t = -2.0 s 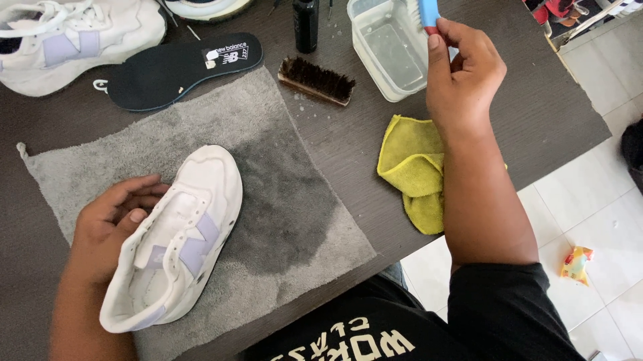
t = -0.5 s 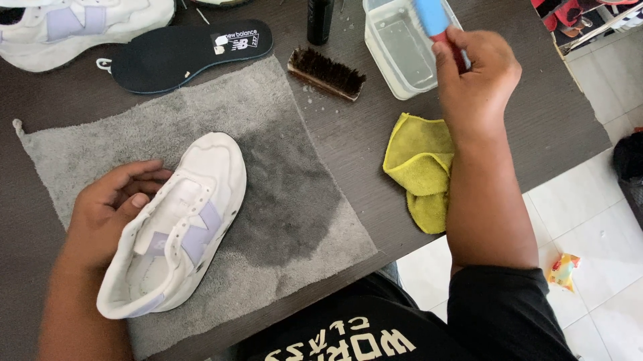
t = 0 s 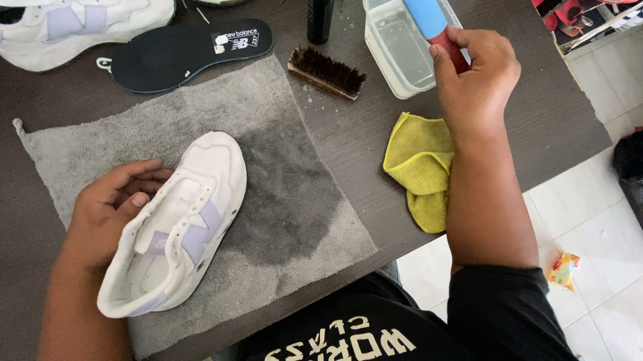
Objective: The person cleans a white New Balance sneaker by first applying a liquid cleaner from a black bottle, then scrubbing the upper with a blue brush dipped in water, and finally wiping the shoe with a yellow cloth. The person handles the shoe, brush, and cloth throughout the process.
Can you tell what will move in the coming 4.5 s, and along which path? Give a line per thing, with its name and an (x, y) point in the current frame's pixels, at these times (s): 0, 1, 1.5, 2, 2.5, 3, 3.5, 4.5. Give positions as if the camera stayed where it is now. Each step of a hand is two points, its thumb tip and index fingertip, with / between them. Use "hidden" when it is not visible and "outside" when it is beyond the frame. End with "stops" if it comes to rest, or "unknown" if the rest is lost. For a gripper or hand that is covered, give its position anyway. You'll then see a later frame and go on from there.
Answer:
white and lavender sneaker: (181, 228) (196, 219) (220, 209) (260, 196) (257, 194) (264, 192) (259, 193) (256, 197)
blue and red scrub brush: (437, 34) (458, 23) (435, 102) (326, 190) (297, 173) (283, 201) (284, 198) (281, 226)
left hand: (147, 196)/(157, 165) (192, 241)/(173, 236) (190, 213)/(180, 220) (248, 187)/(237, 190) (246, 184)/(231, 195) (248, 186)/(236, 194) (244, 186)/(227, 197) (249, 190)/(229, 201)
right hand: (438, 48)/(447, 35) (457, 51)/(479, 18) (457, 73)/(453, 88) (303, 162)/(336, 164) (289, 135)/(306, 142) (279, 154)/(290, 167) (291, 150)/(294, 157) (274, 195)/(286, 192)

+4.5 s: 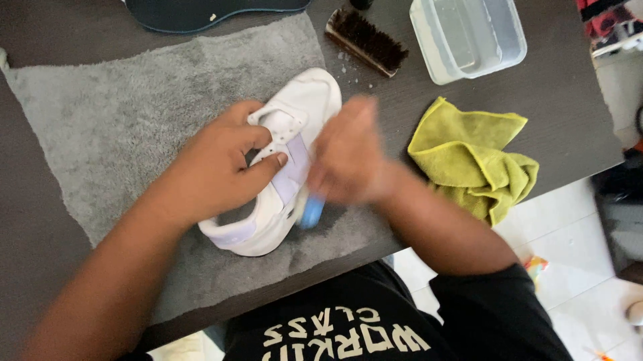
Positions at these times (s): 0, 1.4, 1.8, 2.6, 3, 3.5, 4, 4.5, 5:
white and lavender sneaker: (281, 168) (276, 163) (275, 165) (274, 155) (273, 158) (268, 153) (271, 151) stops
blue and red scrub brush: (315, 203) (320, 183) (309, 206) (313, 178) (306, 198) (295, 204) (324, 137) (296, 206) (298, 187)
left hand: (283, 159)/(258, 168) (274, 154)/(248, 165) (275, 157)/(253, 165) (267, 147)/(243, 161) (268, 148)/(247, 161) (264, 143)/(245, 155) (265, 141)/(239, 157) (266, 141)/(245, 154) (262, 137)/(238, 151)
right hand: (314, 168)/(323, 167) (326, 148)/(331, 139) (308, 176)/(314, 179) (316, 146)/(317, 141) (310, 161)/(306, 149) (284, 164)/(294, 166) (329, 88)/(345, 107) (299, 173)/(302, 158) (309, 139)/(309, 141)

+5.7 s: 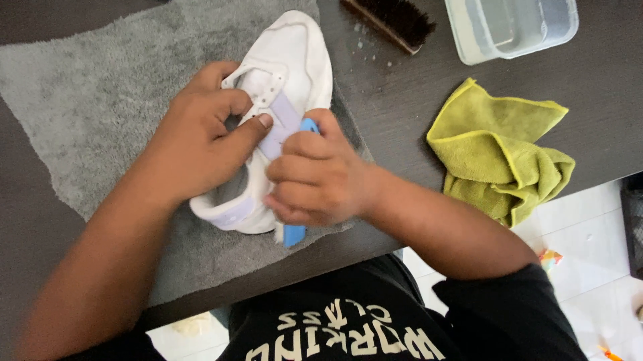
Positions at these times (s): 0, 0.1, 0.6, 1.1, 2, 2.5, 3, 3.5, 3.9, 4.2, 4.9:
blue and red scrub brush: (291, 229) (317, 162) (296, 216) (328, 139) (315, 147) (318, 146) (291, 219) (302, 177) (301, 194) (300, 189) (317, 129)
right hand: (264, 199)/(291, 193) (325, 102)/(326, 107) (275, 179)/(289, 181) (350, 76)/(344, 88) (337, 97)/(331, 99) (328, 86)/(332, 100) (286, 194)/(275, 194) (316, 122)/(315, 119) (313, 132)/(337, 113) (304, 135)/(320, 111) (325, 70)/(345, 93)

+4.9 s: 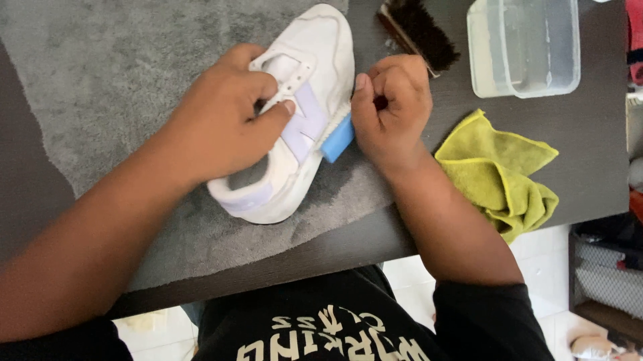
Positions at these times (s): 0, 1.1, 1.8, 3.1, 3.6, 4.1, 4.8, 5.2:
white and lavender sneaker: (295, 118) (291, 131) (290, 125) (293, 126) (295, 122) (295, 120) (293, 124) (292, 128)
blue and red scrub brush: (345, 130) (347, 143) (346, 133) (303, 201) (315, 179) (365, 109) (304, 200) (335, 159)
left hand: (288, 109)/(260, 121) (288, 119)/(251, 128) (286, 111)/(245, 123) (291, 116)/(257, 125) stops
right hand: (366, 75)/(378, 101) (382, 85)/(379, 93) (398, 88)/(380, 100) (322, 152)/(325, 147) (378, 95)/(400, 97) (396, 51)/(399, 77) (362, 112)/(373, 116) (355, 110)/(353, 108)

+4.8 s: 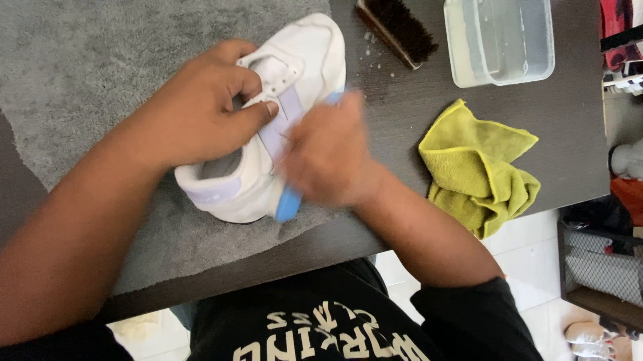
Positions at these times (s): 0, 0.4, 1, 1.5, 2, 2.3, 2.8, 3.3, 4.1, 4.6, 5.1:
white and lavender sneaker: (275, 120) (274, 124) (274, 128) (269, 127) (271, 121) (270, 119) (271, 121) (266, 122) (268, 119) (273, 116) (244, 49)
blue and red scrub brush: (290, 197) (320, 154) (313, 168) (311, 157) (355, 87) (358, 91) (325, 146) (295, 178) (311, 143) (280, 207) (383, 99)
left hand: (274, 110)/(238, 121) (272, 116)/(240, 122) (271, 117)/(244, 121) (269, 115)/(240, 119) (267, 110)/(242, 115) (265, 111)/(240, 115) (266, 113)/(243, 117) (265, 112)/(241, 118) (268, 110)/(238, 120) (273, 113)/(249, 119) (213, 28)/(202, 47)
right hand: (344, 106)/(356, 110) (337, 104)/(335, 102) (320, 111)/(331, 127) (347, 95)/(349, 104) (375, 51)/(364, 68) (382, 59)/(367, 78) (353, 91)/(347, 101) (308, 128)/(320, 133) (326, 94)/(331, 103) (297, 135)/(311, 140) (431, 53)/(408, 93)

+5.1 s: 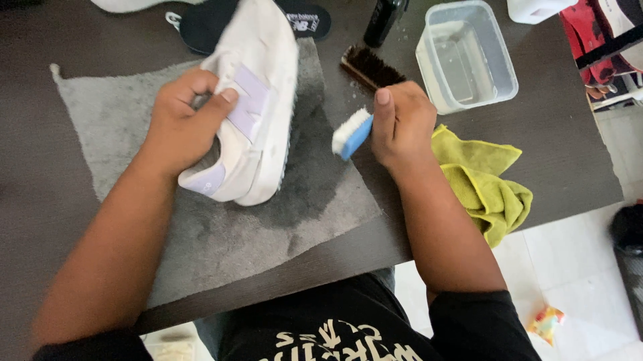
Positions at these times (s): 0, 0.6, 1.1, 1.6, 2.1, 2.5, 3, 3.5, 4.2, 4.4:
white and lavender sneaker: (251, 105) (219, 116) (216, 127) (245, 157) (237, 161) (242, 160) (245, 166) (240, 168) (235, 159) (235, 161)
blue and red scrub brush: (360, 130) (313, 108) (295, 134) (303, 134) stops
yellow cloth: (480, 180) (480, 180) (480, 180) (480, 180) (460, 186) (447, 171) (225, 46) (259, 81) (298, 147) (308, 163)
left hand: (229, 94)/(222, 107) (196, 113)/(169, 98) (198, 130)/(205, 111) (219, 152)/(234, 130) (209, 137)/(236, 122) (215, 131)/(237, 119) (220, 131)/(234, 116) (222, 130)/(233, 111) (223, 133)/(235, 120) (224, 133)/(236, 122)
right hand: (383, 92)/(378, 124) (327, 129)/(328, 122) (303, 160)/(312, 137) (289, 223)/(284, 158) (421, 180)/(442, 144) (436, 160)/(436, 125) (166, 66)/(132, 30) (216, 131)/(176, 71) (271, 196)/(243, 139) (283, 213)/(257, 157)

